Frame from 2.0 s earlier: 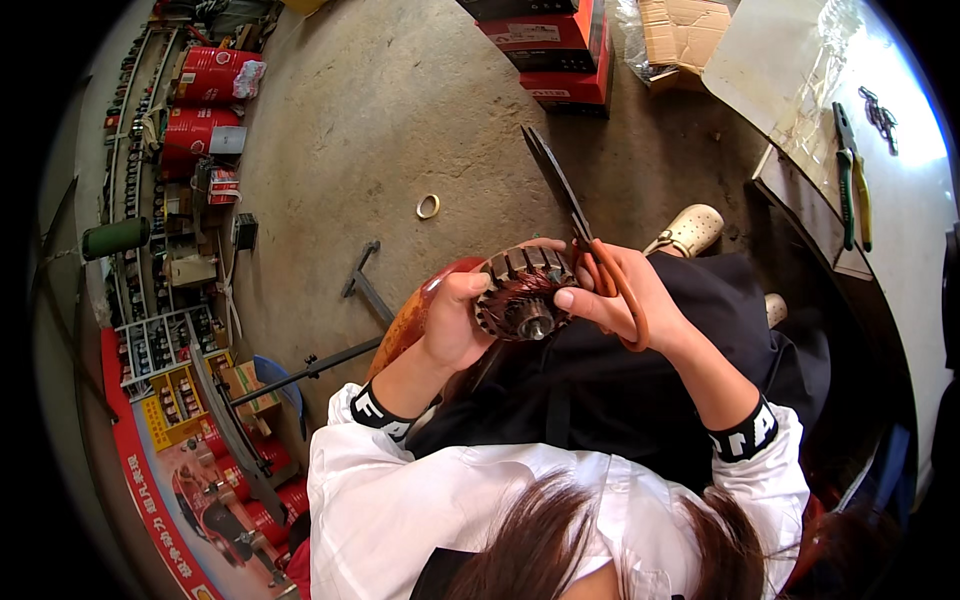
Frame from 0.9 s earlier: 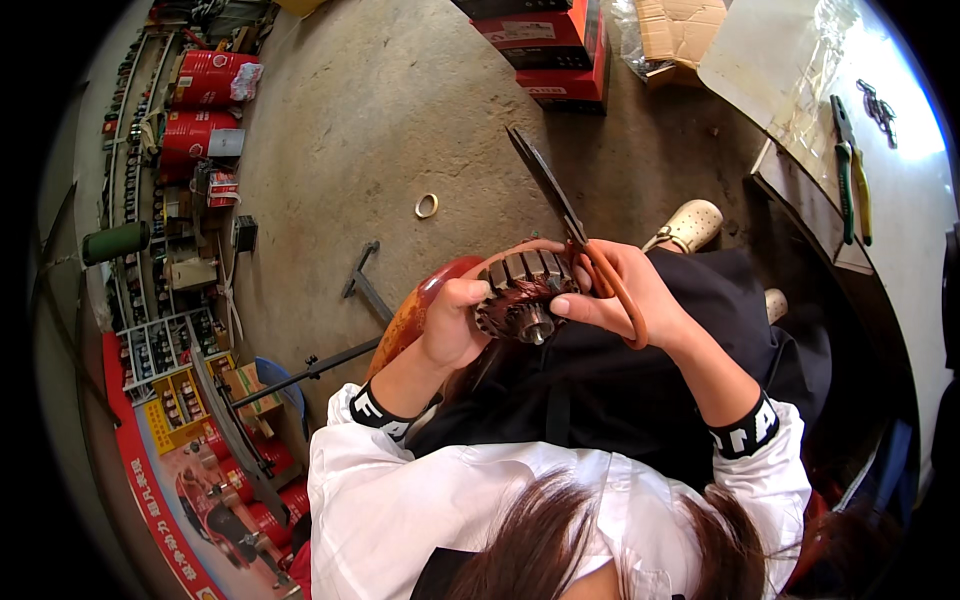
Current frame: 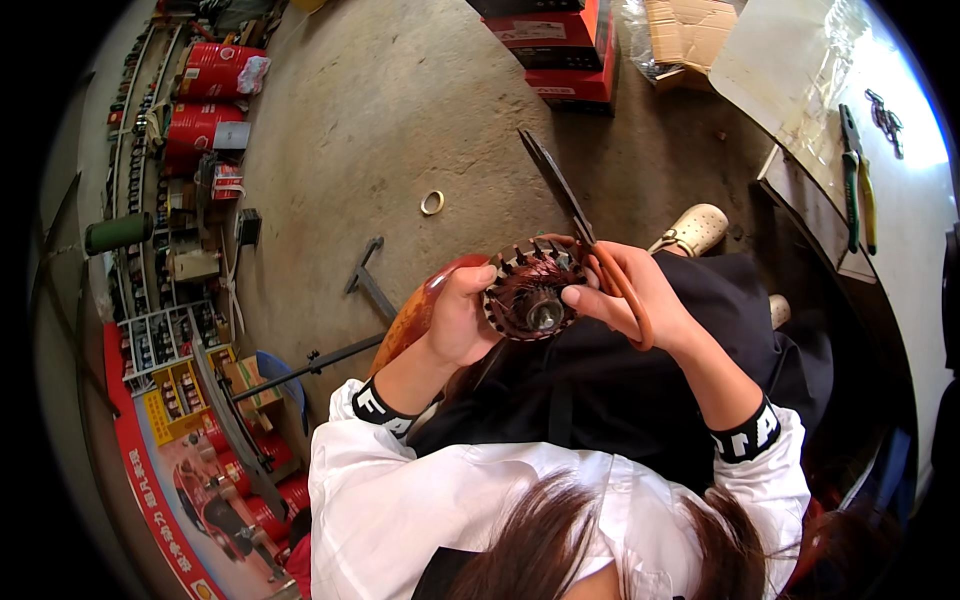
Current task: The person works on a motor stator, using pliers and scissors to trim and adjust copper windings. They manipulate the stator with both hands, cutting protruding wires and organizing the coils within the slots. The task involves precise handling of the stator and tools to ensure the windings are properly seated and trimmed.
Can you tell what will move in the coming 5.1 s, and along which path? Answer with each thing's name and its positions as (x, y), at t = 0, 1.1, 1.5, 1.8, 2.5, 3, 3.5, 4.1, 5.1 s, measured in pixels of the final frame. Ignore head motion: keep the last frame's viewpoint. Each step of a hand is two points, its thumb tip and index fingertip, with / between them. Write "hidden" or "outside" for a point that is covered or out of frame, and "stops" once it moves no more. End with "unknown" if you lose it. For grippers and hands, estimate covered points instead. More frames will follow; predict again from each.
copper-wound motor armature: (534, 291) (542, 284) (543, 282) (546, 282) (544, 281) (546, 283) (546, 279) (512, 254) (497, 242)
orange-handled scissors: (590, 246) (591, 241) (593, 239) (597, 236) (604, 230) (592, 237) (593, 234) (616, 232) (594, 295)
left hand: (488, 262)/(558, 247) (486, 266)/(546, 257) (506, 292)/(556, 256) (527, 319)/(562, 253) (544, 331)/(552, 226) (518, 295)/(562, 254) (518, 283)/(564, 255) (488, 269)/(524, 234) (473, 256)/(513, 220)
right hand: (563, 296)/(601, 294) (566, 271)/(588, 288) (570, 266)/(587, 283) (574, 264)/(589, 279) (574, 271)/(591, 269) (570, 268)/(592, 276) (573, 263)/(592, 275) (622, 233)/(611, 288) (624, 321)/(612, 349)

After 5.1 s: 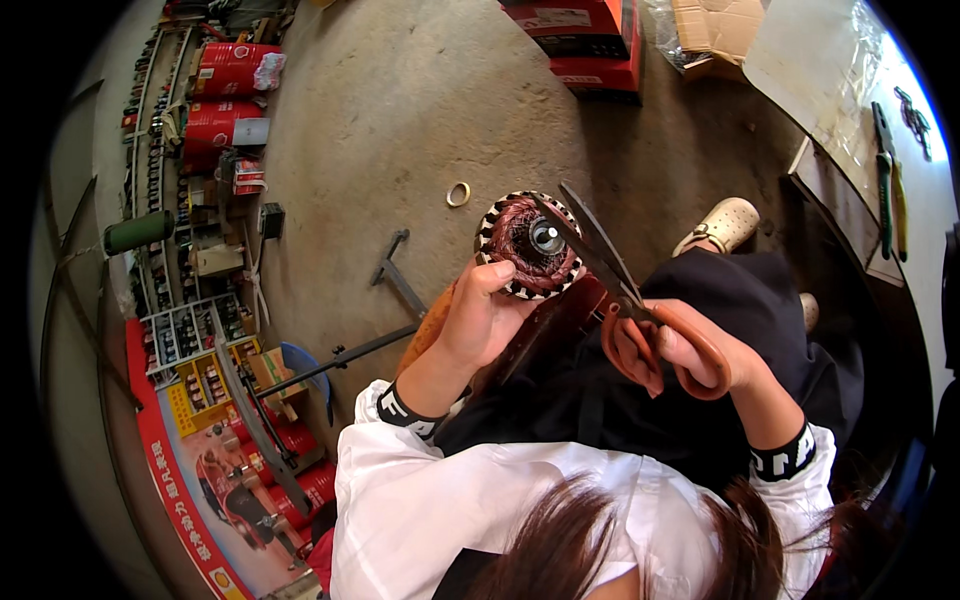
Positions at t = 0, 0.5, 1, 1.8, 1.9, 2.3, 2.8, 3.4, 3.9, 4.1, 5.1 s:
copper-wound motor armature: (530, 243) (510, 235) (509, 233) (519, 238) (522, 241) (530, 249) (530, 250) (527, 248) (526, 246) (519, 241) (523, 249)
orange-handled scissors: (631, 303) (623, 335) (626, 339) (637, 332) (641, 333) (650, 334) (644, 336) (640, 334) (640, 333) (630, 337) (614, 346)
left hand: (505, 259)/(545, 219) (505, 267)/(528, 217) (506, 270)/(523, 213) (514, 265)/(534, 226) (518, 270)/(536, 224) (520, 274)/(538, 228) (523, 277)/(541, 231) (524, 270)/(541, 231) (522, 271)/(538, 228) (509, 255)/(535, 220) (493, 218)/(533, 209)
right hand: (664, 335)/(647, 358) (669, 358)/(657, 397) (663, 362)/(660, 398) (662, 334)/(675, 392) (664, 332)/(679, 390) (675, 325)/(687, 386) (654, 348)/(684, 394) (650, 343)/(681, 396) (652, 340)/(680, 394) (645, 340)/(670, 397) (614, 365)/(643, 395)

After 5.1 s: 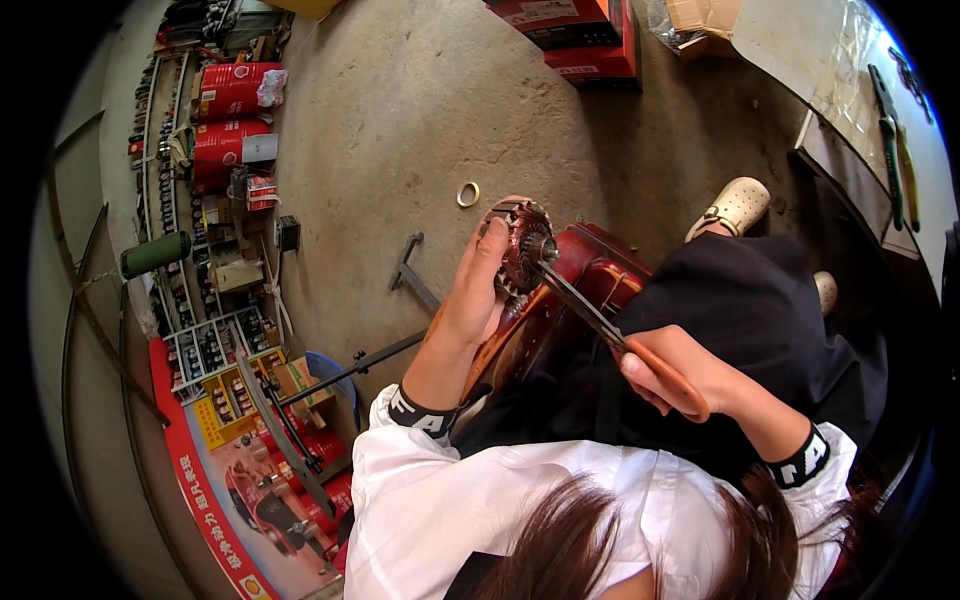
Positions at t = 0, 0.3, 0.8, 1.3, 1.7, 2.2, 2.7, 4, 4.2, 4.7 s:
orange-handled scissors: (618, 339) (615, 338) (620, 334) (620, 331) (619, 327) (627, 322) (631, 322) (619, 325) stops
right hand: (616, 358)/(652, 388) (612, 358)/(648, 380) (615, 355)/(651, 375) (619, 341)/(658, 377) (622, 334)/(658, 378) (628, 332)/(670, 377) (639, 326)/(691, 390) (625, 326)/(665, 384) (623, 328)/(660, 380) (621, 318)/(649, 381)

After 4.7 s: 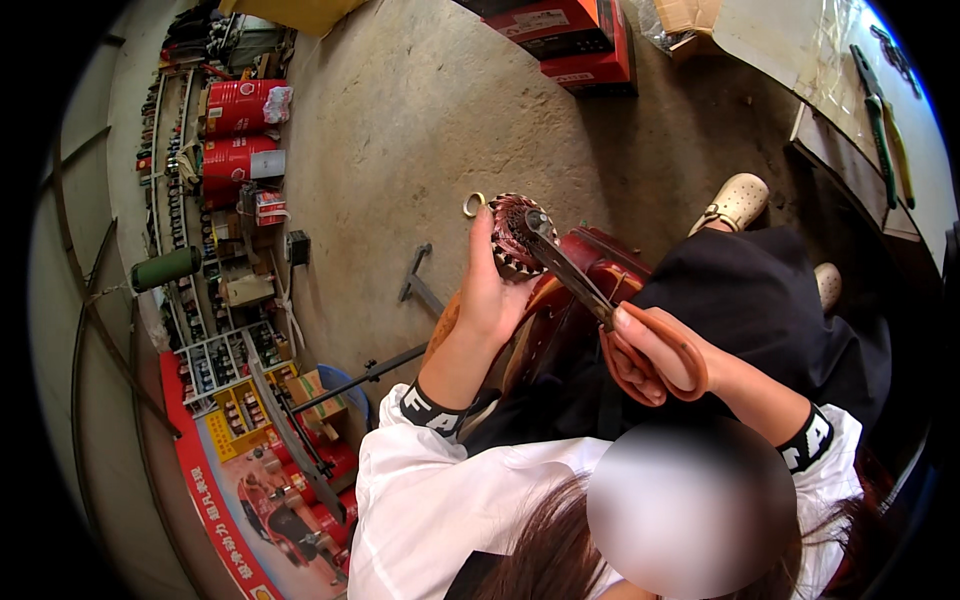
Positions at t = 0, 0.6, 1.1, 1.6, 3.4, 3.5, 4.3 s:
left hand: (474, 210)/(525, 207) (476, 208)/(529, 209) (475, 211)/(535, 216) (475, 210)/(540, 207) (487, 223)/(503, 191) (489, 224)/(504, 191) (472, 218)/(527, 206)
right hand: (616, 308)/(648, 371) (614, 320)/(657, 372) (605, 328)/(649, 363) (604, 353)/(649, 340) (608, 352)/(656, 339) (608, 353)/(657, 339) (605, 355)/(647, 332)

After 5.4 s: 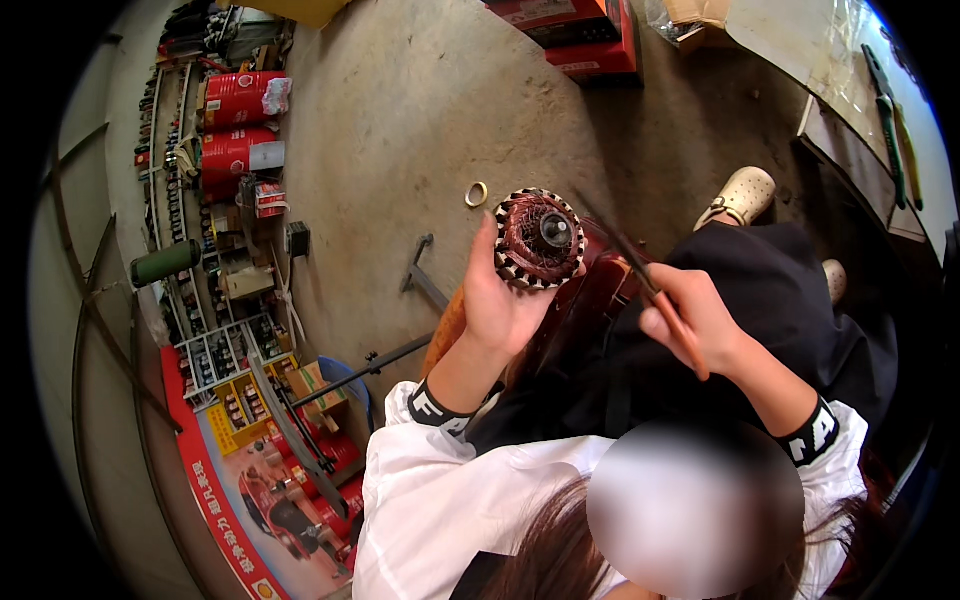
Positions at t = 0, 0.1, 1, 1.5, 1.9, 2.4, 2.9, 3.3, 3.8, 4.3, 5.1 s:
copper-wound motor armature: (538, 238) (544, 241) (528, 244) (524, 242) (516, 239) (510, 237) (505, 234) (505, 235) (509, 238) (519, 242) (530, 247)
orange-handled scissors: (648, 282) (659, 266) (632, 290) (630, 301) (630, 309) (628, 316) (634, 314) (630, 318) (632, 320) (679, 259) (845, 97)
left hand: (484, 215)/(543, 201) (486, 216)/(547, 203) (471, 224)/(532, 207) (464, 225)/(528, 204) (447, 226)/(513, 201) (447, 229)/(507, 201) (444, 226)/(499, 198) (440, 227)/(500, 198) (442, 226)/(508, 200) (438, 221)/(518, 199) (477, 231)/(525, 204)
right hand: (630, 317)/(658, 308) (638, 292)/(659, 308) (648, 307)/(665, 346) (649, 324)/(655, 353) (650, 331)/(666, 360) (649, 327)/(675, 368) (653, 324)/(679, 368) (648, 330)/(677, 369) (646, 336)/(677, 370) (683, 295)/(697, 312) (840, 128)/(863, 123)

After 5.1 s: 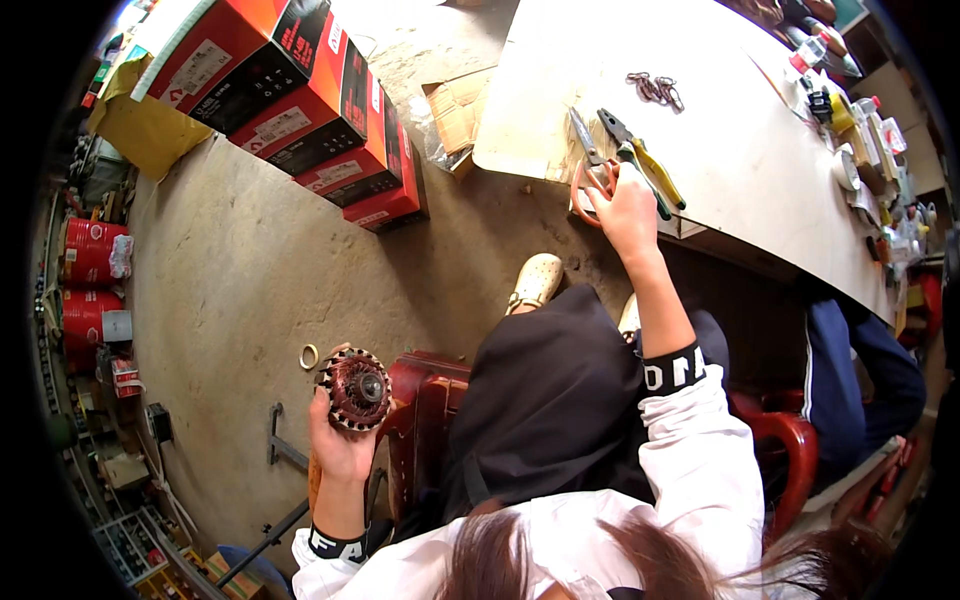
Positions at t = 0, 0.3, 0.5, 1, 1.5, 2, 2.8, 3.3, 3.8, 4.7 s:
copper-wound motor armature: (355, 388) (357, 386) (370, 376) (574, 212) (738, 166) (750, 174) (735, 178) (729, 169) (687, 148) (671, 132)
orange-handled scissors: (591, 162) (583, 144) (590, 136) stops
left hand: (312, 385)/(343, 355) (316, 382)/(347, 354) (324, 369)/(360, 344) (532, 178)/(564, 171) (704, 105)/(710, 114) (735, 163)/(744, 152) (732, 198)/(736, 195) (689, 120)/(702, 143) (660, 107)/(689, 130) (635, 105)/(666, 112)
right hand: (590, 190)/(612, 174) (583, 163)/(602, 152) (587, 156)/(607, 144) (614, 276)/(616, 131) (708, 183)/(759, 142) (718, 178)/(775, 157) (715, 175)/(755, 184) (705, 191)/(745, 140) (689, 190)/(708, 151) (683, 250)/(674, 250)

